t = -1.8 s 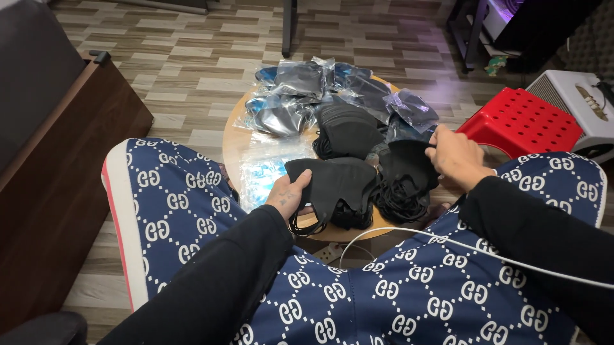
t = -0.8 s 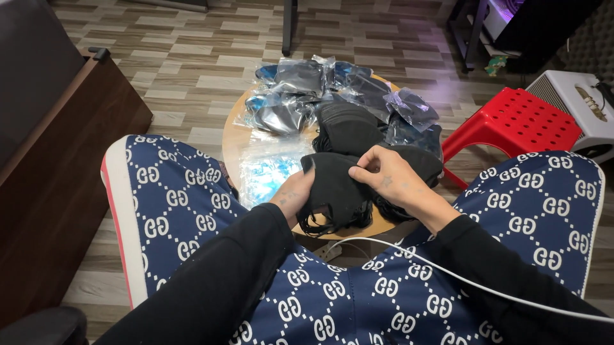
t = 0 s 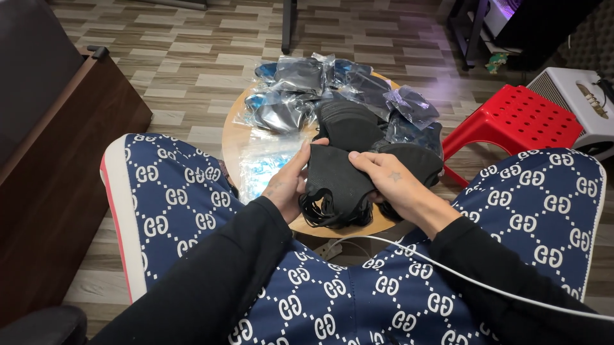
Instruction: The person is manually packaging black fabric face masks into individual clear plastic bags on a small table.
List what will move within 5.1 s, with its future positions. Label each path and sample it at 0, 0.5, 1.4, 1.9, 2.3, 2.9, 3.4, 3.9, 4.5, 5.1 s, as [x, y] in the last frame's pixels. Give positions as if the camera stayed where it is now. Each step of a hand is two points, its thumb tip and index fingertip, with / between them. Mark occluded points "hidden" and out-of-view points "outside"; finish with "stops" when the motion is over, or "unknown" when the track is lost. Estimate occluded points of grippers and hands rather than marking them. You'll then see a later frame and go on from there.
black fabric face mask: [414, 161] [410, 161] [405, 160] [332, 178] [333, 178] hidden hidden hidden hidden hidden
black fabric face mask: hidden hidden hidden hidden [408, 160] [408, 160] [408, 160] [408, 160] [408, 160] [420, 147]
left hand: [304, 143]/[323, 141] [315, 167]/[309, 174] [309, 165]/[304, 171] [314, 165]/[309, 167] [326, 169]/[324, 168] [314, 148]/[323, 163] [302, 140]/[320, 143] [317, 169]/[315, 178] [315, 168]/[312, 177] [307, 169]/[313, 172]
right hand: [353, 154]/[347, 174] [373, 160]/[375, 164] [428, 155]/[433, 148] [361, 161]/[353, 168] [353, 170]/[359, 166] [352, 166]/[351, 179] [350, 159]/[341, 175] [382, 161]/[385, 165] [426, 164]/[437, 148] [455, 136]/[455, 127]

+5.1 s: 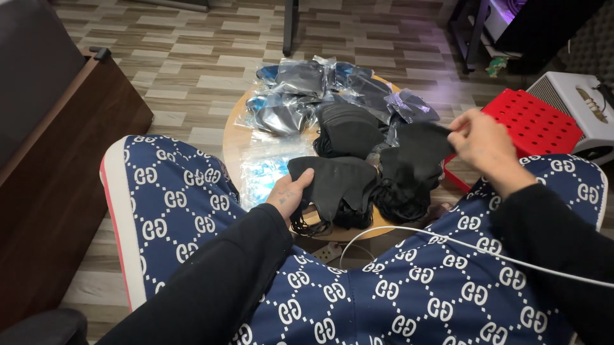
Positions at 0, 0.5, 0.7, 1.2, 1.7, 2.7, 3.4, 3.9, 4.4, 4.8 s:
black fabric face mask: [420, 151] [345, 181] [340, 180] hidden hidden hidden hidden hidden hidden hidden
black fabric face mask: hidden hidden hidden [411, 167] [411, 167] [411, 167] [416, 150] [337, 179] [340, 180] hidden
left hand: [309, 172]/[314, 176] [326, 162]/[325, 169] [326, 164]/[326, 169] [320, 154]/[322, 168] [306, 145]/[324, 143] [316, 173]/[311, 179] [311, 167]/[307, 173] [325, 165]/[321, 169] [317, 152]/[318, 166] [311, 151]/[318, 161]
right hand: [455, 140]/[455, 132] [374, 163]/[376, 159] [362, 170]/[368, 169] [355, 165]/[362, 164] [356, 160]/[349, 177] [420, 178]/[435, 158] [437, 141]/[438, 134] [358, 173]/[356, 176] [359, 176]/[367, 177] [354, 162]/[355, 177]

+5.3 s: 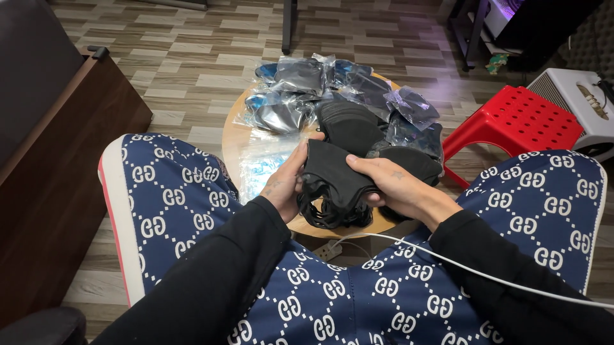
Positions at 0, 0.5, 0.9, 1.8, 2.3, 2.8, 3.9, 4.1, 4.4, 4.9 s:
stack of black face masks: [336, 179] [339, 184] [329, 181] [328, 181] [328, 178] [329, 184] [337, 179] [339, 183] [345, 186] [371, 172]
black fabric face mask: [412, 163] [412, 163] [412, 163] [403, 163] [403, 152] [324, 179] hidden hidden hidden hidden
left hand: [302, 144]/[316, 139] [317, 145]/[319, 159] [307, 165]/[301, 169] [310, 167]/[301, 172] [305, 161]/[299, 166] [321, 162]/[315, 165] [305, 142]/[319, 137] [310, 143]/[322, 142] [327, 170]/[323, 165] [297, 169]/[283, 165]
right hand: [351, 156]/[341, 178] [347, 158]/[347, 175] [404, 161]/[411, 155] [435, 155]/[439, 156] [433, 136]/[427, 134] [356, 164]/[359, 159] [353, 155]/[349, 177] [354, 158]/[352, 177] [355, 156]/[360, 163] [373, 159]/[376, 160]

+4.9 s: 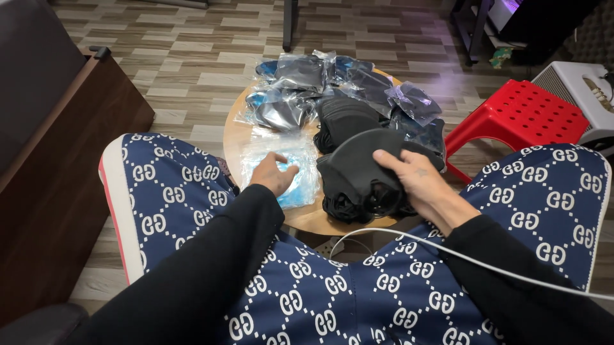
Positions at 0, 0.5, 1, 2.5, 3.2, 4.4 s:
stack of black face masks: [372, 168] [381, 174] [380, 174] [383, 138] [360, 170] [331, 133]
clear plastic bag: [280, 173] [280, 173] [283, 172] [338, 168] [350, 171] [317, 123]
left hand: [298, 166]/[284, 162] [294, 176]/[276, 166] [274, 165]/[251, 162] [344, 160]/[337, 149] [361, 163]/[361, 129] [321, 129]/[311, 129]
right hand: [374, 155]/[377, 156] [379, 164]/[385, 164] [378, 166]/[384, 168] [378, 135]/[377, 127] [366, 169]/[363, 167] [398, 122]/[394, 122]

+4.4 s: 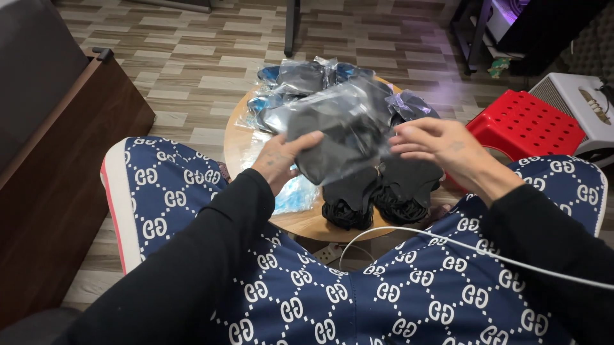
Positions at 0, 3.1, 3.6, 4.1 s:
left hand: [325, 135]/[313, 135] [316, 168]/[315, 169] [310, 170]/[307, 176] [291, 161]/[287, 190]

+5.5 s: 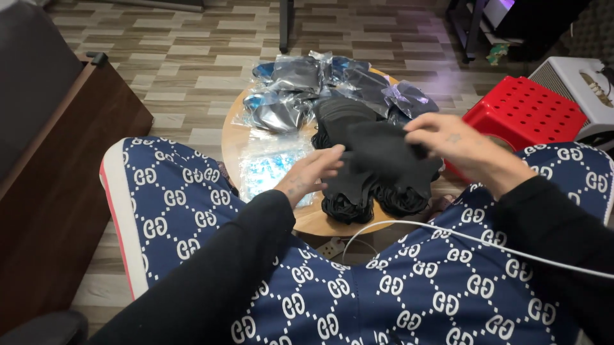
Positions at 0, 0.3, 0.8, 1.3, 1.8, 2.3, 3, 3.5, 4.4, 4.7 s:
black fabric face mask: [386, 153] [345, 163] [315, 182] [312, 186] [318, 179] [321, 181] [331, 174] [331, 178] [318, 190] [317, 190]
black fabric face mask: hidden hidden [402, 166] [402, 166] [411, 159] [330, 177] [334, 172] [334, 176] [320, 189] [319, 190]
left hand: [341, 146]/[336, 153] [345, 152]/[339, 159] [303, 173]/[299, 177] [303, 176]/[300, 177] [300, 167]/[300, 172] [325, 167]/[323, 170] [302, 139]/[320, 142] [312, 145]/[326, 153] [308, 175]/[304, 187] [307, 174]/[303, 187]
right hand: [406, 134]/[401, 131] [378, 153]/[375, 151] [415, 168]/[428, 143] [423, 167]/[435, 149] [440, 138]/[440, 137] [351, 169]/[356, 166] [353, 161]/[347, 169] [348, 158]/[341, 169] [410, 173]/[425, 147] [419, 157]/[429, 151]

